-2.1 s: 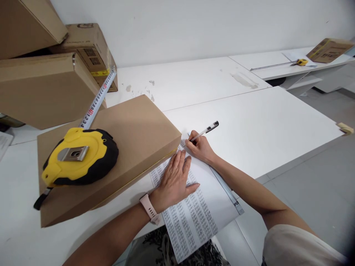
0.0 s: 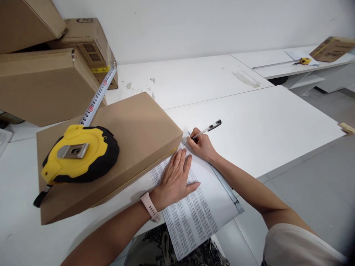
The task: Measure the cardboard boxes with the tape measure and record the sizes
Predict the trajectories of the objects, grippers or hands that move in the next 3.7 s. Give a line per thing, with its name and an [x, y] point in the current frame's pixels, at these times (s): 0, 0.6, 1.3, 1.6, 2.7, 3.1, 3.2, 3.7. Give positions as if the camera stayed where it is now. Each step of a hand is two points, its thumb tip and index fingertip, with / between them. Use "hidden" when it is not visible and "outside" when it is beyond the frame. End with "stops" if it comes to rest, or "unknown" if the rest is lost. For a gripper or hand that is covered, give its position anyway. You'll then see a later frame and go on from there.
yellow and black tape measure: [81, 154] [81, 154] [84, 151] [81, 147] outside outside outside outside
black and clear pen: [205, 130] [199, 152] [186, 162] stops
left hand: [200, 183]/[191, 157] [198, 181]/[194, 161] [111, 175]/[24, 142] [92, 162]/[27, 133] outside outside outside unknown
right hand: [187, 138]/[193, 140] [193, 141]/[184, 142] [201, 138]/[192, 126] [200, 137]/[191, 127] [172, 125]/[158, 107] [165, 131]/[148, 106] [164, 132]/[145, 106] [162, 135]/[143, 103]

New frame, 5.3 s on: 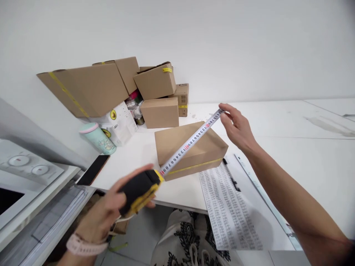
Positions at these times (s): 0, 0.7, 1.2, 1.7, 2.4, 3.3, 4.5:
yellow and black tape measure: [139, 191] [240, 227] [242, 225] [186, 189] [143, 161] [198, 189] [201, 190]
cardboard box with yellow tape stripe: [190, 151] [190, 151] [190, 151] [190, 151] [186, 138] [173, 130] [173, 130]
left hand: [130, 192]/[146, 170] [264, 252]/[230, 191] [265, 246]/[233, 194] unknown
right hand: [221, 117]/[217, 106] [188, 123]/[184, 123] [190, 126]/[188, 123] [206, 103]/[202, 105] [214, 130]/[214, 120] [185, 114]/[188, 117] [186, 109]/[190, 114]

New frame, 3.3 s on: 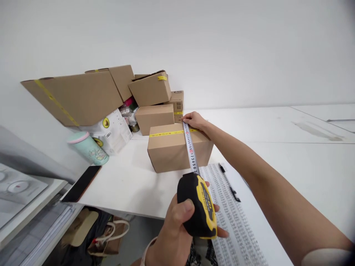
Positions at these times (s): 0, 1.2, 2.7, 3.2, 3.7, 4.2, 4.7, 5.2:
yellow and black tape measure: [197, 205] [200, 204] [163, 126] stops
black and clear pen: [229, 183] [229, 183] [249, 159] [254, 161] [252, 155] [248, 157] stops
left hand: [189, 197]/[202, 184] [208, 213]/[188, 171] [209, 161]/[210, 149] [235, 205]/[235, 180] [236, 208]/[232, 180] [234, 199]/[231, 181] stops
right hand: [181, 121]/[184, 124] [181, 117]/[186, 122] [235, 156]/[228, 155] [230, 162]/[234, 166] [231, 159]/[234, 164] [229, 165]/[234, 168] stops

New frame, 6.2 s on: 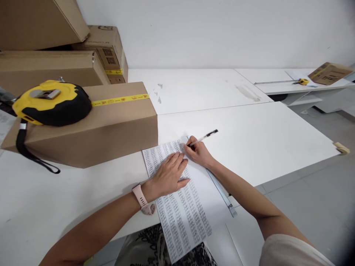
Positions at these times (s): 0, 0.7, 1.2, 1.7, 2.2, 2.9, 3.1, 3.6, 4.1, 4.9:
yellow and black tape measure: [53, 103] [53, 103] [53, 103] [53, 103] [53, 103] [53, 103] [53, 103] [53, 103] [53, 103] [61, 102]
black and clear pen: [202, 138] [203, 138] [204, 137] [204, 138] [203, 137] [203, 137] [204, 137] [204, 136] [205, 137] [180, 162]
left hand: [190, 180]/[187, 161] [190, 180]/[188, 162] [190, 180]/[188, 162] [190, 179]/[188, 162] [190, 180]/[187, 161] [190, 180]/[187, 161] [190, 180]/[187, 161] [190, 180]/[187, 162] [190, 180]/[187, 162] [88, 111]/[1, 72]
right hand: [184, 147]/[189, 148] [184, 147]/[190, 148] [185, 146]/[190, 148] [186, 146]/[191, 147] [185, 146]/[190, 147] [186, 146]/[191, 148] [186, 146]/[191, 148] [186, 146]/[191, 147] [187, 144]/[192, 147] [188, 144]/[182, 135]

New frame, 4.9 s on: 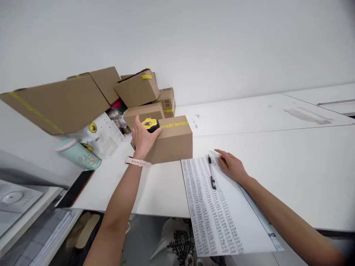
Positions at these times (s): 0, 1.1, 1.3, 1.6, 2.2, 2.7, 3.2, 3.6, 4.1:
yellow and black tape measure: [150, 125] [143, 175] [132, 167] [130, 157] [130, 147] [117, 159] [114, 159] [114, 158] hidden
cardboard box with yellow tape stripe: [166, 140] [166, 140] [166, 140] [163, 142] [173, 154] [169, 157] stops
left hand: [160, 128]/[140, 115] [137, 189]/[139, 162] [127, 174]/[129, 153] [122, 158]/[130, 143] [125, 141]/[131, 142] [109, 152]/[118, 152] [107, 152]/[115, 154] [106, 151]/[114, 155] unknown
right hand: [219, 158]/[214, 151] [189, 159]/[191, 157] [198, 148]/[199, 147] [194, 139]/[196, 138] [194, 131]/[197, 131] [189, 133]/[193, 132] [192, 132]/[193, 133] [193, 134]/[193, 132] [192, 128]/[195, 128]

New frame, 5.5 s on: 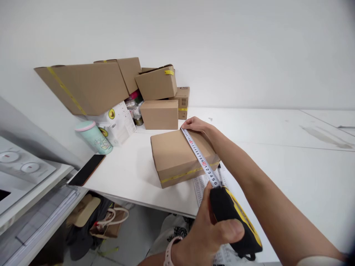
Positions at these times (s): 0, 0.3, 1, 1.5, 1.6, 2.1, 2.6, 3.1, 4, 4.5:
yellow and black tape measure: [234, 220] [198, 186] [147, 138] [195, 181] [196, 175] [200, 179] [208, 185] [207, 191] [191, 177] [188, 173]
cardboard box with yellow tape stripe: [184, 157] [184, 157] [186, 137] [180, 138] stops
black and clear pen: [221, 175] [221, 175] [221, 175] [221, 175] [221, 175] [221, 175] [221, 175] [221, 175] [242, 162] [248, 169]
right hand: [183, 129]/[186, 127] [217, 124]/[215, 124] [204, 123]/[210, 126] [198, 113]/[194, 110] [193, 115]/[188, 112] [185, 117]/[182, 119] [184, 119]/[182, 121] [202, 107]/[201, 111] [239, 161]/[231, 158] [233, 160]/[231, 161]

